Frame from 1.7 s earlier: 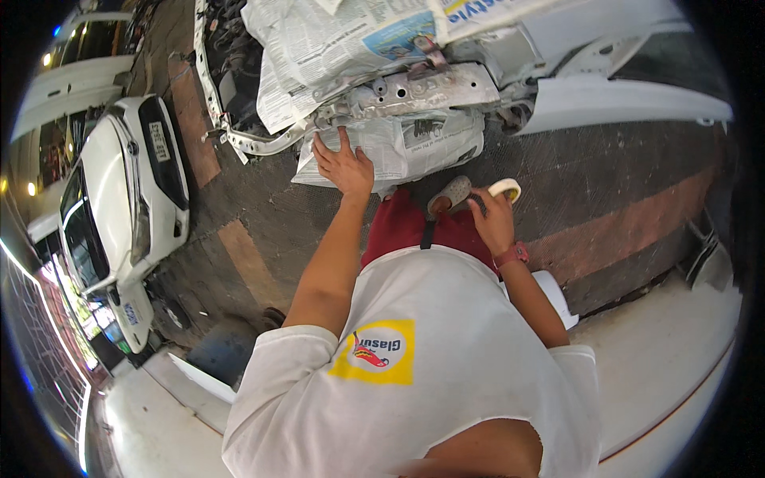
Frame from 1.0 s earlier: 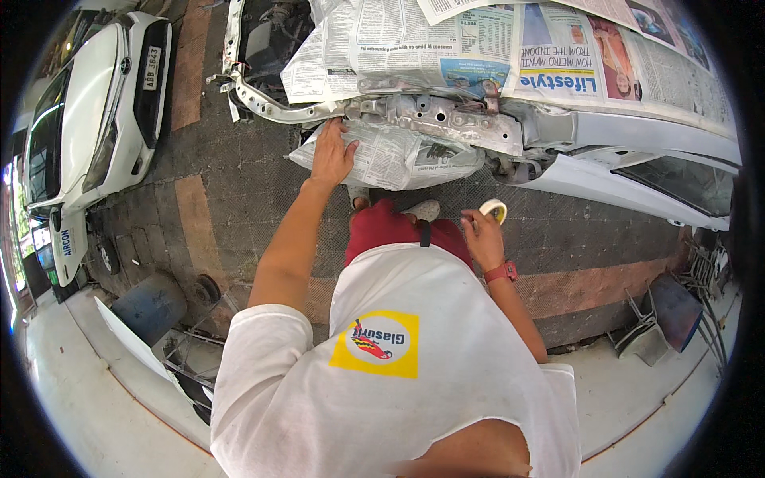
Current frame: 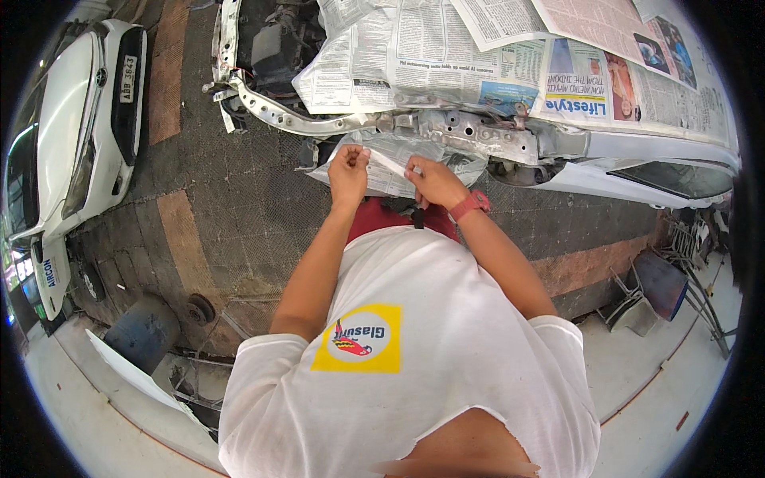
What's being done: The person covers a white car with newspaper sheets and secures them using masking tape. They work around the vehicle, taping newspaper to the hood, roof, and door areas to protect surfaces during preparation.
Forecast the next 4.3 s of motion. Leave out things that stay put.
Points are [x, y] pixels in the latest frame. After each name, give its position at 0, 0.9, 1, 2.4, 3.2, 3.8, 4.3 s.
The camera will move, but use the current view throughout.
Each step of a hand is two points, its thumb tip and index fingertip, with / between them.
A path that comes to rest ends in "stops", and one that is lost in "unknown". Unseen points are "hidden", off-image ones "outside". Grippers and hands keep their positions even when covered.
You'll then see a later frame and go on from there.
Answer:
masking tape roll: [416, 173] [402, 158] [402, 158] [484, 224] [448, 234] [479, 253] [461, 224]
left hand: [366, 152]/[364, 154] [372, 139]/[364, 135] [372, 140]/[364, 135] [376, 126]/[344, 115] [433, 156]/[424, 156] [442, 227]/[454, 220] [481, 194]/[488, 187]
right hand: [406, 172]/[409, 177] [396, 155]/[397, 159] [395, 155]/[396, 160] [481, 229]/[482, 217] [443, 231]/[439, 224] [454, 248]/[472, 238] [459, 213]/[453, 212]

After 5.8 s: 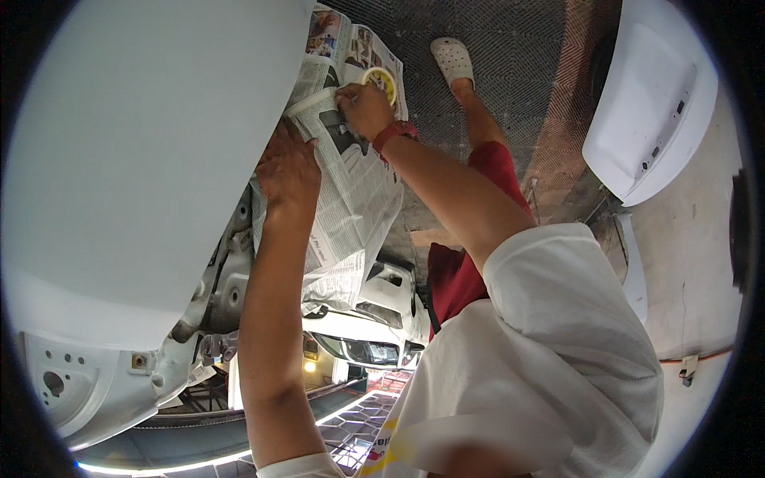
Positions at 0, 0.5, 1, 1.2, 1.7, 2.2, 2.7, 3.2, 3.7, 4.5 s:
masking tape roll: [379, 86] [383, 222] [405, 306] [416, 320] [445, 249] [413, 168] [382, 137] [390, 152] [382, 143] hidden
left hand: [306, 140]/[282, 117] [369, 235]/[356, 214] [352, 311]/[349, 313] [341, 321]/[339, 321] [426, 277]/[427, 267] [369, 170]/[370, 139] [370, 177]/[361, 144] [368, 175]/[361, 145] [378, 149]/[369, 137] [358, 168]/[353, 163]
right hand: [338, 100]/[341, 94] [384, 248]/[373, 197] [398, 310]/[398, 302] [407, 331]/[405, 324] [431, 255]/[430, 251] [401, 164]/[402, 163] [368, 136]/[371, 138] [367, 139]/[375, 135] [376, 155]/[384, 131] [373, 170]/[370, 165]

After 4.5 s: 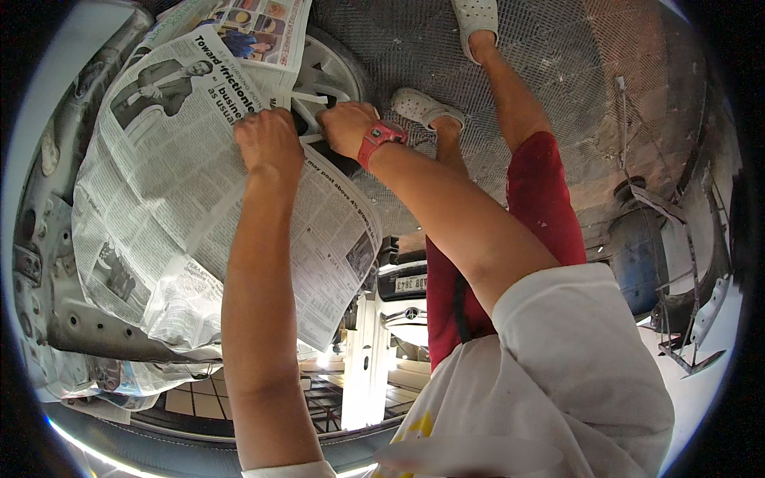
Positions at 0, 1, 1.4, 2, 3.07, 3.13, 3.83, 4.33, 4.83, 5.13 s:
folded bundle of newspapers: [94, 405] [94, 405] [94, 405] [94, 405] [101, 453] [99, 461] outside hidden hidden hidden
left hand: [282, 133]/[275, 129] [371, 173]/[314, 116] unknown
right hand: [333, 129]/[329, 124] [631, 120]/[632, 119] [637, 82]/[638, 70] unknown

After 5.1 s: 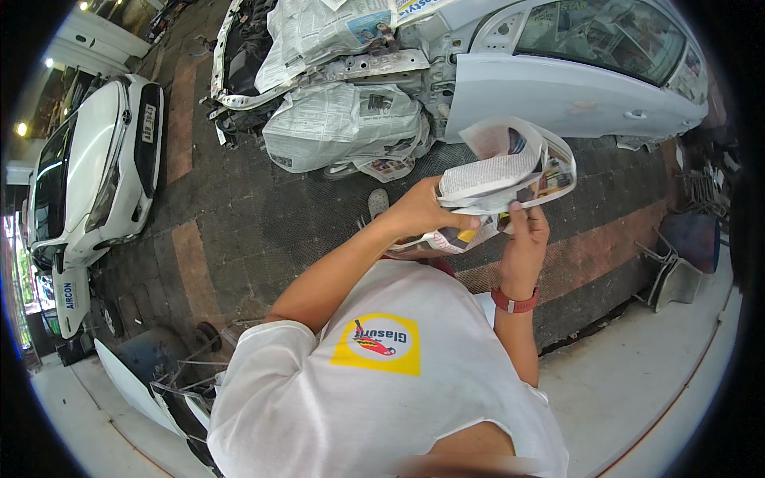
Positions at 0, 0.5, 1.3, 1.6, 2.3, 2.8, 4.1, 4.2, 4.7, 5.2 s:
masking tape roll: hidden hidden hidden hidden hidden hidden [482, 192] [489, 181] [583, 158] [530, 221]
folded bundle of newspapers: [502, 179] [407, 155] [321, 139] outside outside outside outside outside outside hidden
newspaper sheet with crossword and comics: hidden [529, 222] [527, 227] [523, 274] [486, 244] [474, 237] [318, 229] [322, 226] [393, 192] [373, 212]
left hand: [472, 224]/[475, 195] [378, 133]/[363, 112] [267, 102]/[273, 89] outside outside outside [397, 190]/[398, 177] [406, 203]/[408, 189] [304, 218]/[307, 202] [247, 237]/[253, 222]
right hand: [512, 203]/[512, 192] [601, 226]/[606, 222] [607, 293]/[613, 288] [580, 315]/[586, 314] [531, 304]/[534, 302] [534, 280]/[543, 280] [421, 228]/[417, 185] [441, 220]/[441, 194] [531, 183]/[529, 168] [506, 235]/[507, 227]

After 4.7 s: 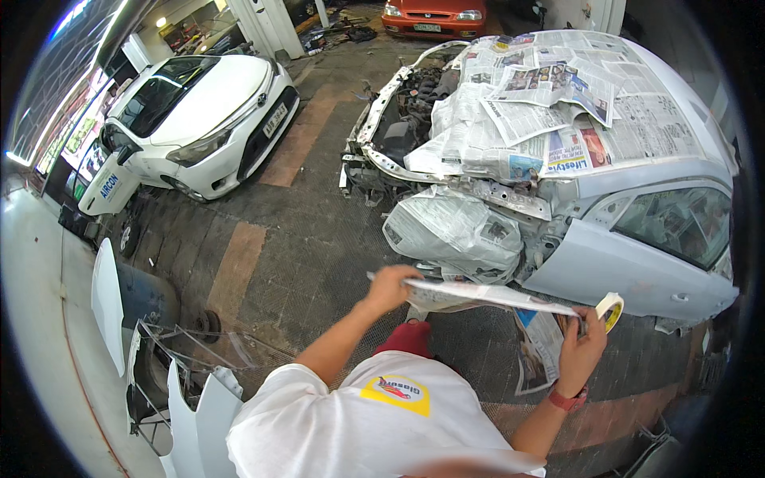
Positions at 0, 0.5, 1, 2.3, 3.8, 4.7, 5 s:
masking tape roll: [608, 312] [558, 355] [518, 357] [491, 284] [445, 271] [490, 256] [499, 257]
newspaper sheet with crossword and comics: [493, 299] [462, 307] [429, 316] [442, 274] [443, 255] stops
left hand: [410, 287]/[419, 277] [369, 276]/[380, 270] [350, 294]/[358, 289] [405, 254]/[406, 251] [437, 266]/[438, 259] [443, 241]/[436, 240] [453, 252]/[449, 244]
right hand: [575, 320]/[577, 311] [538, 359]/[541, 354] [497, 360]/[501, 356] [475, 279]/[480, 279] [441, 281]/[449, 265] [483, 254]/[488, 254] [484, 250]/[488, 251]

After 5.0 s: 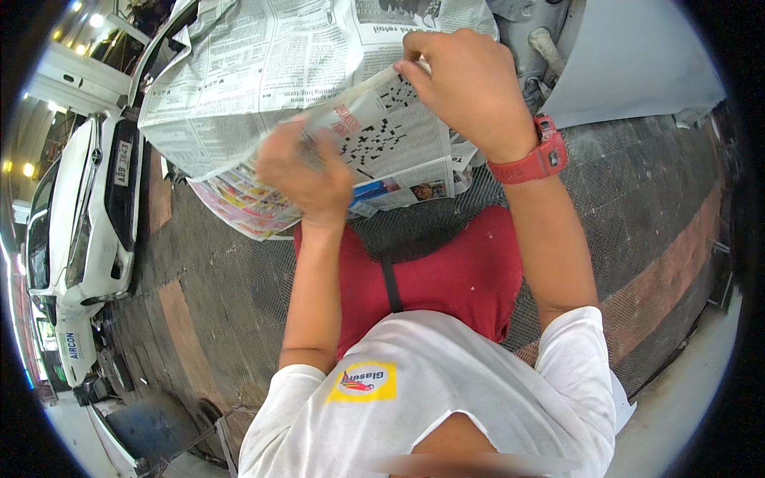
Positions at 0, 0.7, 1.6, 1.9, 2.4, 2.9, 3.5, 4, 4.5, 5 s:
masking tape roll: [457, 53] [516, 32] [507, 155] [477, 175] [451, 191] [450, 165] hidden hidden hidden [437, 193]
left hand: [334, 128]/[303, 112] [400, 116]/[356, 68] [448, 65]/[434, 17] [448, 130]/[441, 103] [409, 131]/[408, 126] [409, 71]/[401, 59] [408, 167]/[434, 139] [408, 164]/[431, 135] [409, 158]/[432, 133] [409, 190]/[425, 167]
right hand: [405, 61]/[417, 59] [479, 48]/[480, 32] [516, 149]/[509, 145] [473, 187]/[501, 136] [445, 201]/[450, 181] [438, 159]/[436, 164] [435, 148]/[434, 150] [440, 172]/[440, 174] [429, 183]/[424, 184] [436, 192]/[436, 182]

